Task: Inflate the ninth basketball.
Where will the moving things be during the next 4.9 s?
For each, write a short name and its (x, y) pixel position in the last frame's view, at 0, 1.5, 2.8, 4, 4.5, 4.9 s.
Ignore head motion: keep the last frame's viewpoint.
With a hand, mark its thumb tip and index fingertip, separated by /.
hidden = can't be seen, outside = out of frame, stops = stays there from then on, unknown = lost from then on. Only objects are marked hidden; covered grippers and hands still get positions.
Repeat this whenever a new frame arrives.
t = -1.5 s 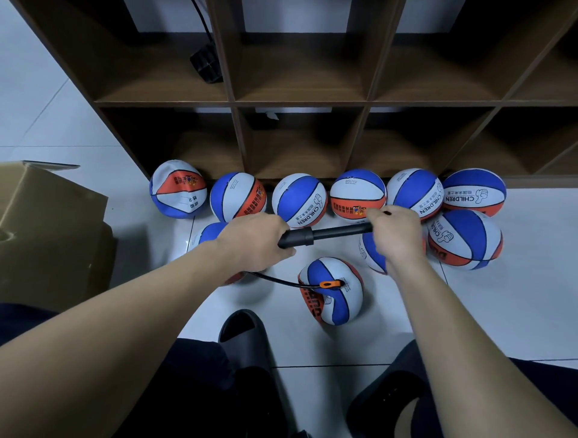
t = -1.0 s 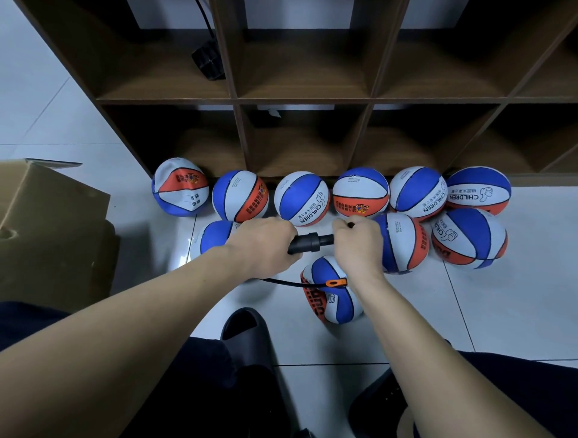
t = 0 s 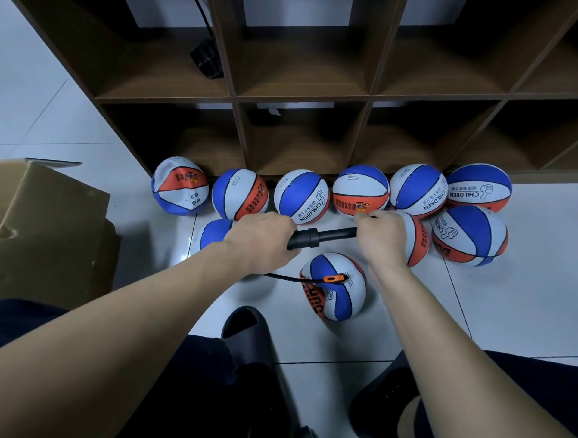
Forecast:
right hand: (359, 217)/(370, 231) (326, 220)/(332, 238) (326, 218)/(329, 236) (325, 218)/(326, 237) (367, 215)/(378, 231) (329, 220)/(336, 239)

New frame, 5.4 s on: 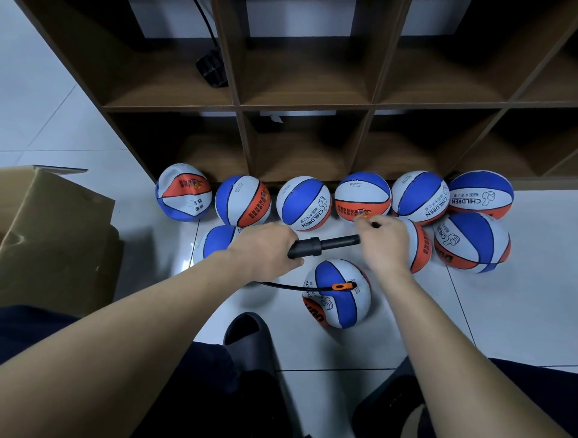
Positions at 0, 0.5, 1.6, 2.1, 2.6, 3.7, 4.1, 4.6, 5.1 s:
left hand: (301, 256)/(286, 256) (297, 254)/(282, 255) (294, 245)/(281, 247) (306, 251)/(293, 252) (295, 245)/(284, 246) (297, 254)/(283, 253) (301, 254)/(288, 255) (302, 255)/(288, 254) (294, 249)/(281, 250)
right hand: (360, 218)/(367, 240) (342, 231)/(353, 247) (354, 228)/(366, 240) (328, 224)/(333, 240) (369, 219)/(377, 236) (373, 217)/(379, 237) (336, 230)/(344, 245) (343, 217)/(352, 238) (351, 227)/(361, 240)

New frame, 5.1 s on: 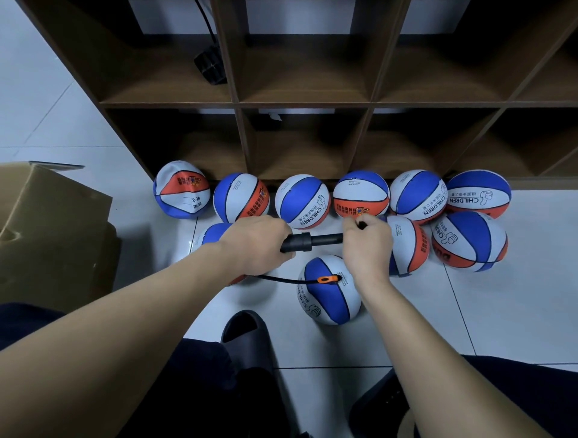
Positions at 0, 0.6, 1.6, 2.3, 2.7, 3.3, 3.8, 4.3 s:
left hand: (292, 247)/(280, 248) (302, 253)/(287, 251) (300, 254)/(286, 254) (293, 249)/(281, 251) (300, 252)/(286, 252) (295, 246)/(282, 249) (303, 253)/(286, 253) (300, 249)/(276, 249)
right hand: (350, 225)/(360, 238) (329, 221)/(336, 238) (324, 226)/(328, 245) (351, 229)/(360, 240) (321, 225)/(327, 243) (356, 226)/(369, 237) (323, 224)/(327, 243) (367, 218)/(380, 231)

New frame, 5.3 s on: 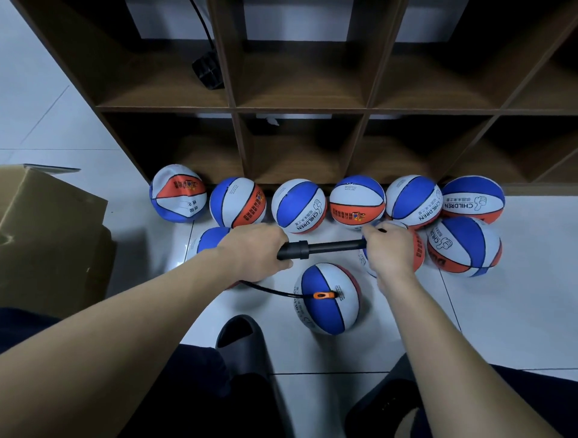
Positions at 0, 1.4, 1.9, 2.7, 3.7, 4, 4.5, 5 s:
blue, white and orange basketball: (327, 299) (329, 302) (329, 307) (327, 313) stops
right hand: (367, 231)/(374, 247) (343, 232)/(347, 247) (324, 229)/(326, 249) (326, 230)/(328, 251) (338, 231)/(343, 246) (323, 232)/(325, 251) (367, 222)/(377, 236) (333, 230)/(333, 248)

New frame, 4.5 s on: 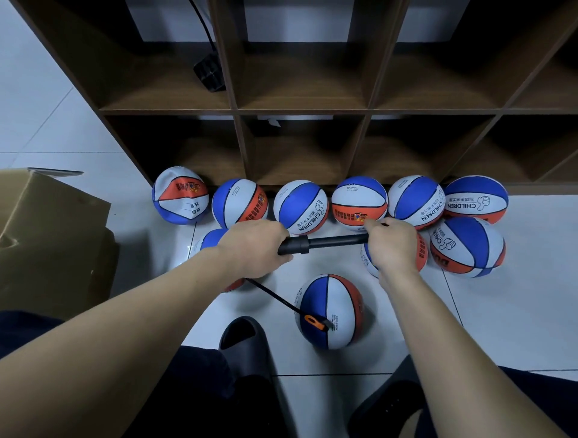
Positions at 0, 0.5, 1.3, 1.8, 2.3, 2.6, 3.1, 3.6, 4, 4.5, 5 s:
black hand pump with hose: (297, 245) (300, 250) (295, 246) (303, 251) (302, 248) (296, 248) (303, 255) (304, 249) (298, 250) (302, 256) (301, 246)
left hand: (291, 251)/(280, 251) (295, 252)/(280, 255) (289, 250)/(278, 250) (299, 256)/(286, 257) (297, 259)/(281, 256) (293, 256)/(278, 253) (299, 261)/(282, 259) (299, 259)/(283, 256) (294, 258)/(278, 258) (299, 262)/(283, 262) (297, 258)/(282, 257)
right hand: (369, 223)/(380, 238) (335, 231)/(335, 249) (366, 229)/(375, 245) (330, 233)/(333, 251) (350, 227)/(355, 242) (366, 233)/(373, 248) (326, 236)/(328, 253) (352, 226)/(360, 239) (360, 226)/(367, 242) (320, 236)/(323, 255) (372, 218)/(380, 233)

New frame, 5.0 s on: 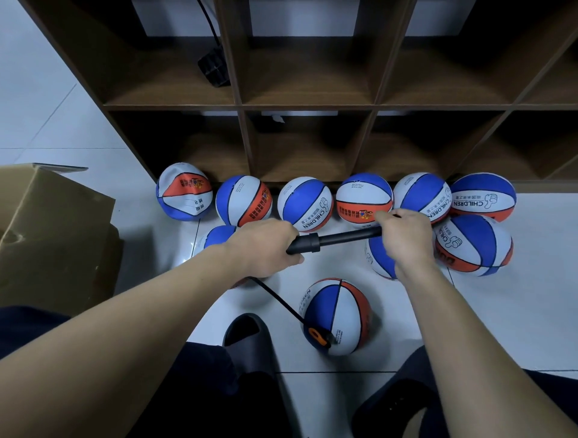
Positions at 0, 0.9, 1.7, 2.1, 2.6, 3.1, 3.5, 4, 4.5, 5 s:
left hand: (302, 256)/(287, 254) (306, 247)/(292, 248) (291, 247)/(280, 250) (305, 255)/(291, 257) (304, 258)/(291, 256) (301, 255)/(286, 256) (306, 255)/(287, 257) (301, 256)/(283, 255) (294, 252)/(279, 256) (304, 256)/(287, 261)
right hand: (378, 215)/(386, 230) (329, 225)/(334, 243) (361, 230)/(365, 245) (331, 231)/(333, 249) (352, 224)/(364, 241) (360, 227)/(364, 243) (328, 227)/(330, 247) (362, 217)/(367, 236) (360, 229)/(362, 244) (327, 233)/(329, 251)

